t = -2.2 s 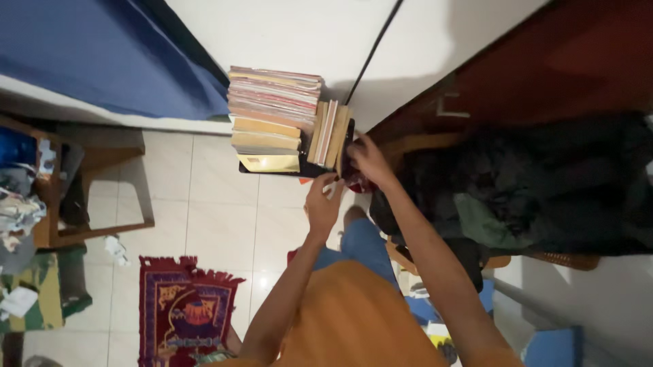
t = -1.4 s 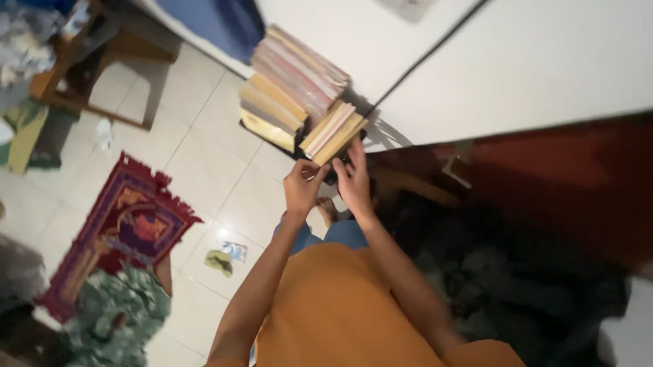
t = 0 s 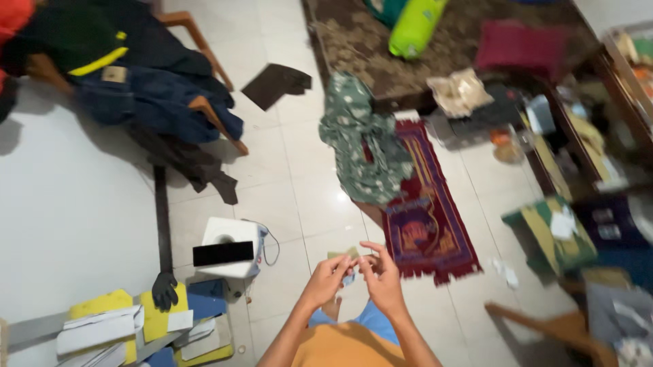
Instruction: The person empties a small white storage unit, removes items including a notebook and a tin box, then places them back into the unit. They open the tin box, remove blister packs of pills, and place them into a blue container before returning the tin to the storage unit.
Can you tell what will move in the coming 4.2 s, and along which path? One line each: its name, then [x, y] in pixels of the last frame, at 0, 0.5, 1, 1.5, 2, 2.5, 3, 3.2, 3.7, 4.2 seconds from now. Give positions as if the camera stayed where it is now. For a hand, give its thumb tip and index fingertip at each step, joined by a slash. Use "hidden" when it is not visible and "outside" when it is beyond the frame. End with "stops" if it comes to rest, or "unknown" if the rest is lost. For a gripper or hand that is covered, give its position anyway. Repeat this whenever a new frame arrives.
left hand: [347, 258]/[354, 267] [340, 143]/[346, 156] [298, 53]/[307, 64] outside outside outside outside outside outside outside
right hand: [361, 260]/[361, 244] [354, 136]/[350, 126] [333, 38]/[335, 26] outside outside outside outside outside outside outside

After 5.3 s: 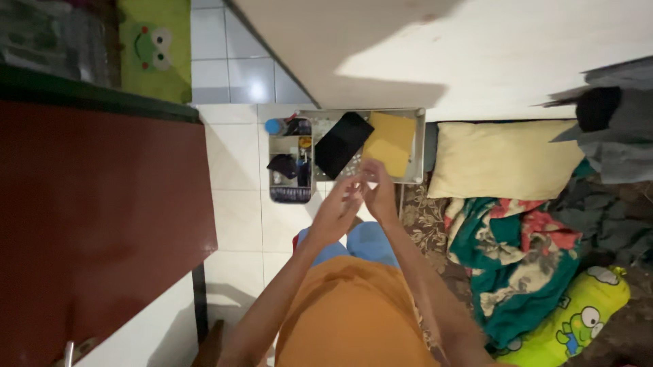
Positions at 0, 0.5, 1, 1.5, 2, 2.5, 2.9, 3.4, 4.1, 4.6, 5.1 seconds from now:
white compartment organizer box: [291, 160] [291, 161] [296, 161] [300, 161] [302, 160] [307, 141] [315, 146] [324, 161] [323, 151] [322, 137] [330, 137]
left hand: [358, 200]/[356, 178] [280, 186]/[261, 168] [270, 155]/[279, 150] [279, 157]/[288, 136] [291, 141]/[303, 134] [302, 120]/[308, 117] [317, 122]/[323, 118] [338, 144]/[348, 145] [324, 131]/[333, 126] [318, 114]/[325, 110] [302, 168]/[331, 116]
right hand: [361, 178]/[368, 159] [321, 163]/[322, 153] [320, 163]/[317, 156] [309, 169]/[317, 157] [299, 180]/[323, 172] [293, 160]/[320, 159] [297, 160]/[324, 163] [300, 167]/[319, 177] [305, 164]/[322, 166] [316, 153]/[328, 153] [317, 159]/[331, 152]

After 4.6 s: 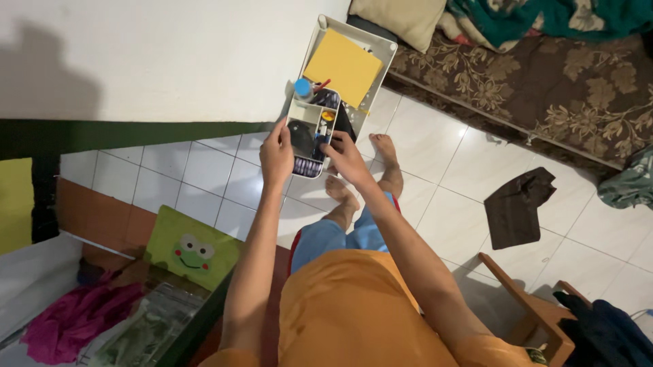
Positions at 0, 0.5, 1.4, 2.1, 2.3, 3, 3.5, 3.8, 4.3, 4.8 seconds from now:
white compartment organizer box: [311, 134] [314, 126] [312, 148] [305, 145] [302, 143] [300, 146] stops
yellow hardcover notebook: [343, 66] [343, 66] [339, 65] [338, 77] [339, 75] [354, 73] [393, 54] [358, 27] [354, 15] [348, 27]
left hand: [284, 127]/[285, 119] [330, 164]/[288, 113] [319, 185]/[282, 138] [320, 179]/[273, 141] [319, 177]/[272, 141] [315, 180]/[268, 147] stops
right hand: [322, 145]/[328, 134] [331, 147]/[330, 132] [344, 101]/[373, 47] [345, 97]/[370, 54] [345, 93]/[364, 65] [376, 65]/[363, 66] [410, 44]/[399, 34] [366, 44]/[379, 23] [364, 31]/[382, 5] [364, 44]/[377, 23]

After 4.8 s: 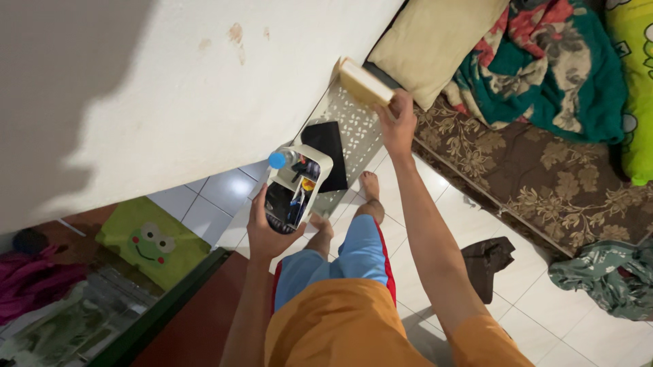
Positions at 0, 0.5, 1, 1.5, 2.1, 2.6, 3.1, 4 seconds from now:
white compartment organizer box: [295, 189] [298, 185] [293, 189] [303, 184] [335, 153] [333, 158] [321, 161] [319, 166]
black flat pouch: [325, 149] [325, 149] [325, 147] [340, 126] [341, 105] stops
left hand: [303, 223]/[265, 184] [305, 220]/[268, 180] [300, 221]/[264, 183] [306, 214]/[272, 175] [329, 187]/[316, 141] [330, 198]/[301, 148] [314, 195]/[286, 167] [311, 201]/[280, 166]
right hand: [376, 104]/[393, 90] [370, 101]/[393, 80] [335, 160]/[346, 154] [355, 129]/[358, 115] [369, 158]/[373, 144] [369, 151]/[361, 139] [356, 160]/[354, 150] [312, 191]/[302, 177]

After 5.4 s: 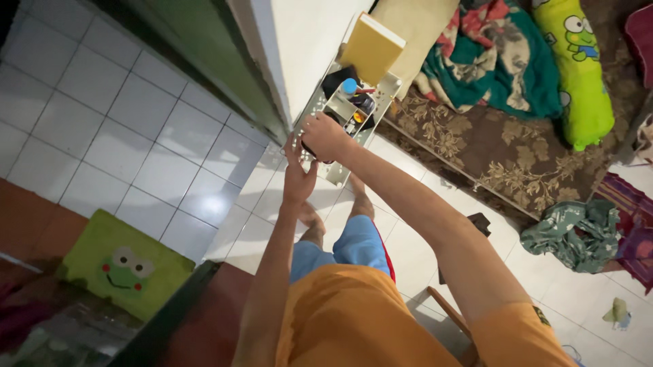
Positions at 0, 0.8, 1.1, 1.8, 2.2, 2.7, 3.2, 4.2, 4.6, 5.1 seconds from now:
blister pack of pills: hidden hidden hidden [303, 143] [310, 149] [288, 156] [328, 174] [574, 303] outside outside
blister pack of pills: hidden hidden hidden [315, 159] [313, 167] [299, 169] [325, 185] [544, 295] outside outside
left hand: [315, 160]/[293, 134] [318, 164]/[308, 144] [324, 164]/[311, 145] [308, 158]/[309, 152] [306, 165]/[312, 159] [295, 175]/[298, 167] [322, 195]/[326, 188] [537, 287]/[529, 282] [602, 354]/[597, 355] [610, 341]/[593, 358]
right hand: [317, 151]/[316, 143] [323, 155]/[317, 150] [327, 150]/[316, 147] [359, 119]/[357, 109] [379, 108]/[375, 102] [321, 163]/[318, 154] [330, 191]/[330, 176] [537, 307]/[536, 297] outside outside

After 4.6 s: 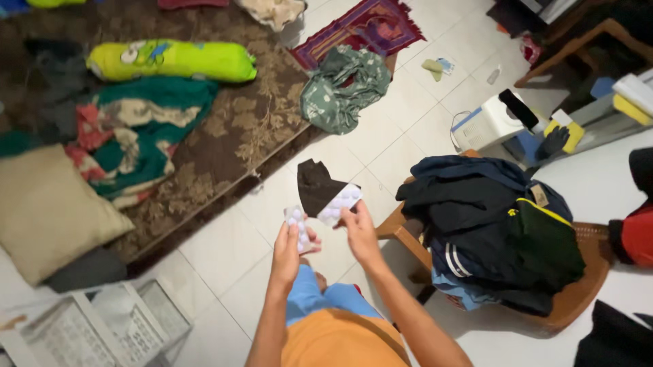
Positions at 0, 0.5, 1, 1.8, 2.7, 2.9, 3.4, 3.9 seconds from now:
blister pack of pills: [297, 227] [272, 254] [161, 364] outside outside stops
blister pack of pills: [340, 205] [291, 232] [190, 326] outside hidden hidden hidden hidden
left hand: [293, 221]/[307, 215] [249, 233]/[285, 238] [164, 356]/[197, 317] outside outside outside outside outside
right hand: [338, 207]/[338, 204] [302, 224]/[316, 215] [191, 310]/[203, 295] outside outside/[44, 361] outside outside outside/[23, 361]

